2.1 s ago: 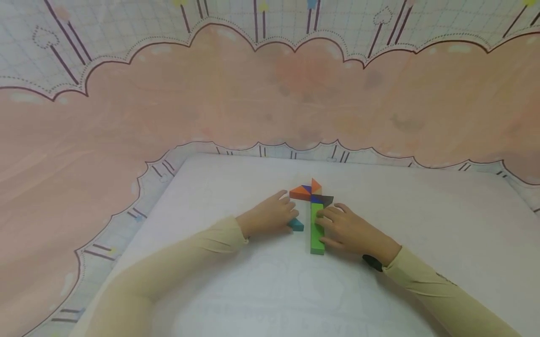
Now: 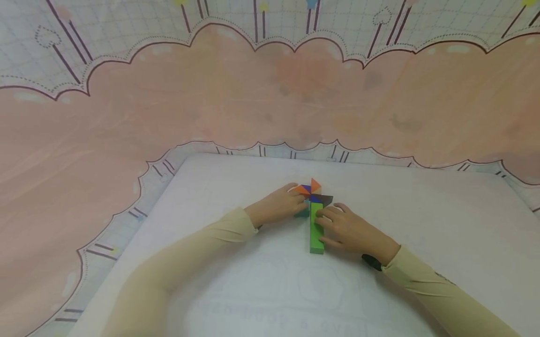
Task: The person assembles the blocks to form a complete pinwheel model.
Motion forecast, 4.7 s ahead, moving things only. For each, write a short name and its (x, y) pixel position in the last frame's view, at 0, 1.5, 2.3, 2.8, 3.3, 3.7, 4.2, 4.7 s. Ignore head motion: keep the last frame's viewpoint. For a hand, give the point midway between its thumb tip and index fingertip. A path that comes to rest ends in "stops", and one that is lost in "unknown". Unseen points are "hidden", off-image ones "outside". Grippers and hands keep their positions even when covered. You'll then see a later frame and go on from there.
left hand: (295, 207) (281, 204) (291, 203) (287, 204) (294, 206) (297, 207) (288, 209) (295, 208)

